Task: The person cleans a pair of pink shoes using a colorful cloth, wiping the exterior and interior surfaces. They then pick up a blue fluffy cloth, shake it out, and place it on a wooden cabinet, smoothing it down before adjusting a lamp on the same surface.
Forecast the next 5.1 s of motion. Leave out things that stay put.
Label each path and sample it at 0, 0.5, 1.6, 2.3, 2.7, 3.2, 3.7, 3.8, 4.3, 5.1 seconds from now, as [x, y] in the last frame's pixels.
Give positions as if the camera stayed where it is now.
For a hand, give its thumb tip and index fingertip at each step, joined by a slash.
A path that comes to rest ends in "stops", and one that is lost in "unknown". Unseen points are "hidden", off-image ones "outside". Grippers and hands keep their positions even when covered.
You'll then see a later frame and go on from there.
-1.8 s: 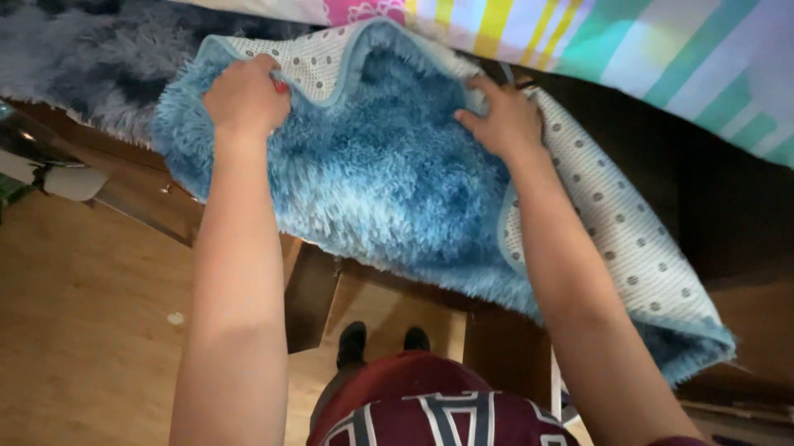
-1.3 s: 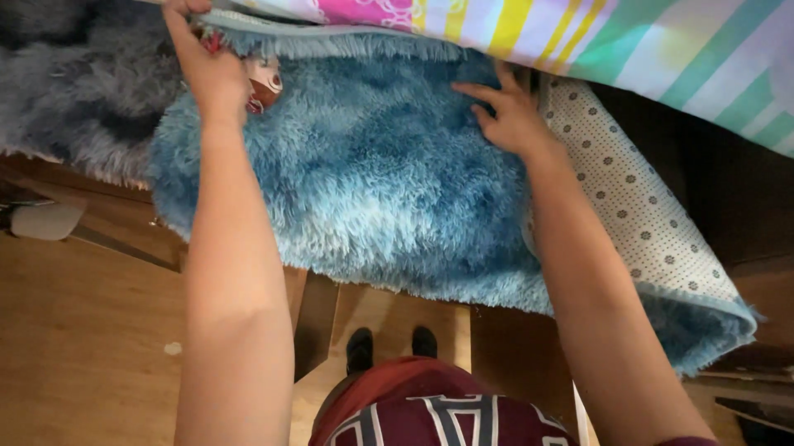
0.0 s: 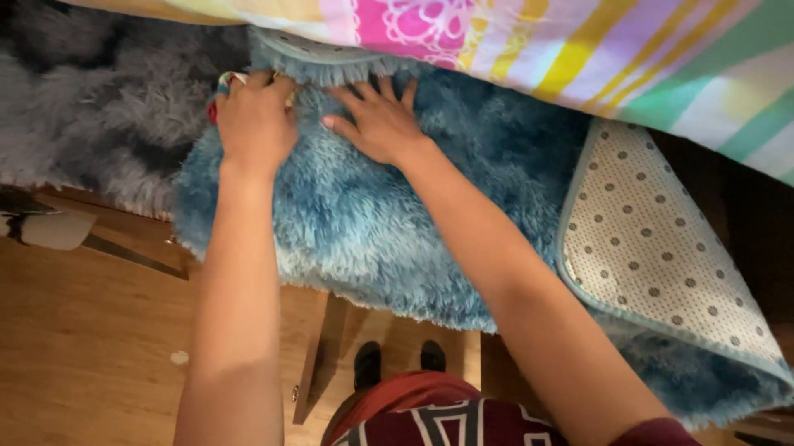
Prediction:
blue fluffy rug: [465, 223] [415, 241] [467, 229] [415, 241] [446, 218] [443, 222] [458, 181] [458, 175] [462, 183] [457, 193]
colorful strawberry-print cloth: [230, 93] [230, 126] [221, 290] [203, 333] [211, 299] [170, 156] [133, 59] stops
left hand: [288, 109]/[288, 85] [259, 155]/[263, 123] [248, 240]/[246, 238] [250, 270]/[249, 267] [244, 270]/[234, 243] [191, 88]/[169, 106] [238, 36]/[242, 26] [273, 36]/[278, 29] [291, 49]/[271, 51] [317, 156]/[325, 141]
right hand: [327, 123]/[335, 90] [328, 86]/[355, 58] [328, 87]/[317, 68] [331, 104]/[313, 62] [395, 113]/[376, 83] [386, 172]/[368, 142] [444, 85]/[444, 35] [455, 64]/[456, 21] [447, 94]/[453, 48] [468, 83]/[468, 33]

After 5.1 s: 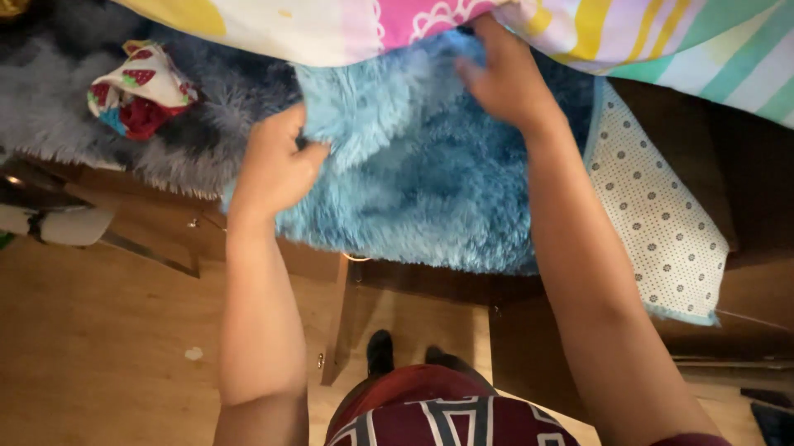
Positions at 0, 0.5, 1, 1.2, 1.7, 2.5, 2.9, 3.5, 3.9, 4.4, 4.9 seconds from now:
blue fluffy rug: [453, 180] [410, 270] [368, 415] outside outside outside outside outside outside outside outside
left hand: [319, 147]/[326, 133] [224, 309]/[218, 289] outside outside outside outside outside unknown
right hand: [463, 74]/[461, 25] [425, 157]/[427, 126] [394, 263]/[398, 242] [410, 293]/[420, 284] outside/[387, 418] outside/[314, 431] outside/[280, 428] outside outside outside outside

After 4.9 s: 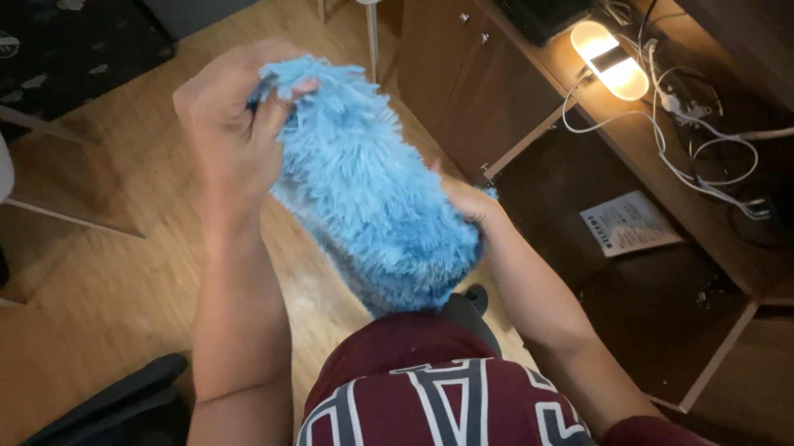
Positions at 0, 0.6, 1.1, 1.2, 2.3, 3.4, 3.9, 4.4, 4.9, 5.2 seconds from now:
blue fluffy rug: [378, 211] [336, 187] [364, 171] [380, 162] [501, 165] [585, 123] outside outside outside outside
left hand: [307, 80]/[303, 59] [293, 43]/[274, 7] [244, 50]/[245, 8] [257, 33]/[258, 0] [407, 19]/outside outside outside outside outside outside
right hand: [417, 192]/[429, 179] [394, 227]/[401, 197] [465, 218]/[467, 196] [487, 244]/[475, 210] [591, 216]/[606, 165] [704, 189]/[718, 169] outside outside outside outside

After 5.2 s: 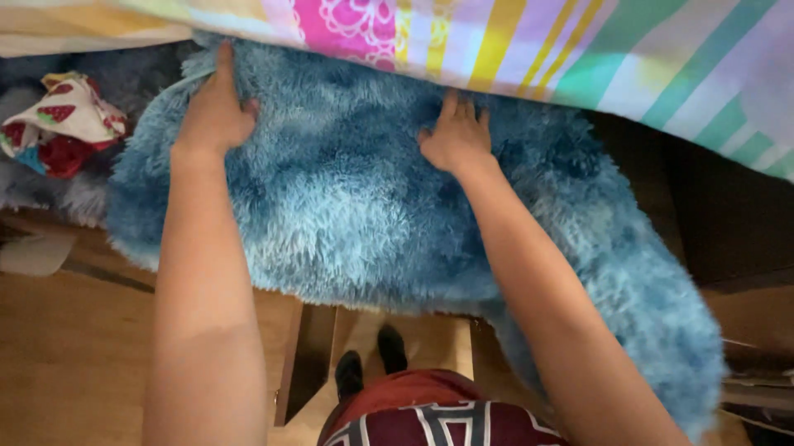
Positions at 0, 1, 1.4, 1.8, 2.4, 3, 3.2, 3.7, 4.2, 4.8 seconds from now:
blue fluffy rug: [409, 198] [474, 231] [482, 246] [491, 248] [486, 261] [487, 253] [480, 250] [494, 268] [516, 273] [496, 274]
colorful strawberry-print cloth: [62, 124] [62, 124] [62, 124] [108, 135] [154, 323] [216, 305] [215, 300] [101, 178] [143, 132] [143, 132]
left hand: [249, 105]/[223, 42] [217, 134]/[212, 114] [169, 177]/[147, 151] [194, 147]/[168, 134] [223, 252]/[237, 286] [244, 263]/[236, 256] [239, 259]/[235, 257] [108, 170]/[67, 173] [271, 153]/[247, 125] [604, 388]/[602, 384]
right hand: [423, 131]/[458, 92] [329, 178]/[322, 156] [322, 113]/[320, 89] [334, 100]/[336, 98] [335, 85]/[341, 66] [326, 100]/[333, 94] [311, 102]/[314, 87] [312, 120]/[304, 84] [457, 166]/[430, 150] [562, 222]/[534, 206]

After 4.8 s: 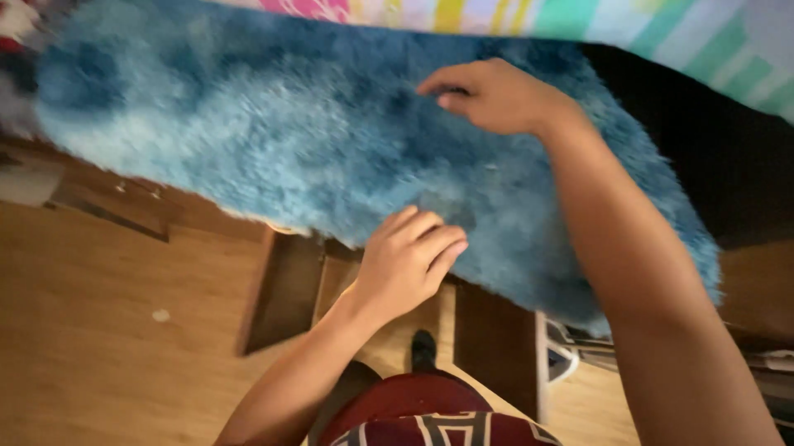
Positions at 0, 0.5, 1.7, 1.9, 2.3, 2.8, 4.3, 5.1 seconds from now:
blue fluffy rug: [385, 155] [366, 146] [441, 132] [446, 137] [381, 103] [377, 127] [358, 125] [348, 137]
left hand: [461, 241]/[461, 238] [504, 243]/[527, 213] [468, 238]/[488, 187] [501, 191]/[513, 150] [483, 155]/[489, 124] [413, 166]/[414, 143] [409, 147]/[404, 125] [413, 140]/[402, 118]
right hand: [450, 103]/[426, 90] [462, 134]/[435, 115] [639, 112]/[712, 71] [662, 129]/[771, 35] [495, 137]/[507, 104] [476, 125]/[493, 106] [466, 107]/[475, 83] [452, 121]/[463, 97]

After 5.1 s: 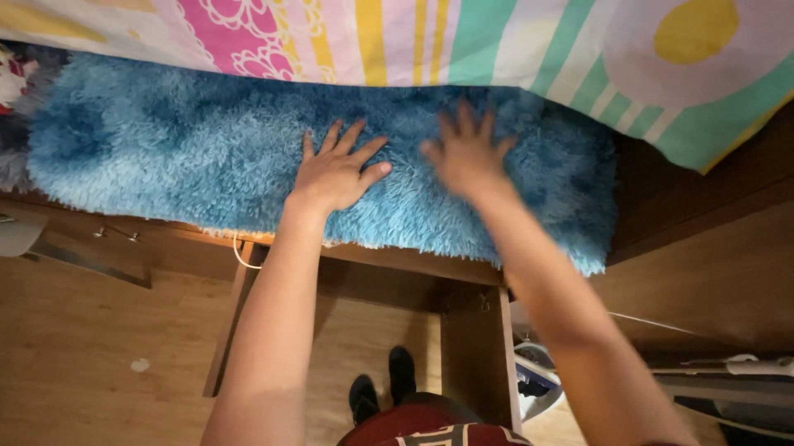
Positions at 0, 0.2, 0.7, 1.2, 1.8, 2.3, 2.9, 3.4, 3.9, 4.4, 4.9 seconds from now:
blue fluffy rug: [329, 161] [327, 157] [334, 163] [383, 187] [407, 163] [389, 176] stops
colorful strawberry-print cloth: [12, 81] [12, 81] [12, 81] [12, 81] [12, 81] outside [379, 233] [440, 362] outside outside [311, 425]
brown wooden cabinet door: [231, 320] [231, 320] [231, 320] [231, 320] [231, 320] [231, 320] [231, 320] [231, 320] [231, 320] [231, 320] [202, 385]
left hand: [389, 163]/[381, 141] [387, 162]/[381, 139] [352, 152]/[348, 128] [204, 163]/[186, 143] [148, 77]/[61, 31] outside [387, 238]/[402, 210] [419, 362]/[432, 369] [270, 415]/[281, 409] [236, 415]/[236, 401] [312, 387]/[284, 356]
right hand: [428, 143]/[439, 120] [410, 178]/[425, 147] [410, 174]/[426, 142] [337, 200]/[354, 161] [253, 197]/[265, 147] [250, 195]/[262, 145] [437, 204]/[424, 175] [453, 232]/[450, 199] [417, 325]/[396, 327] [303, 299]/[302, 290] [266, 284]/[269, 264]

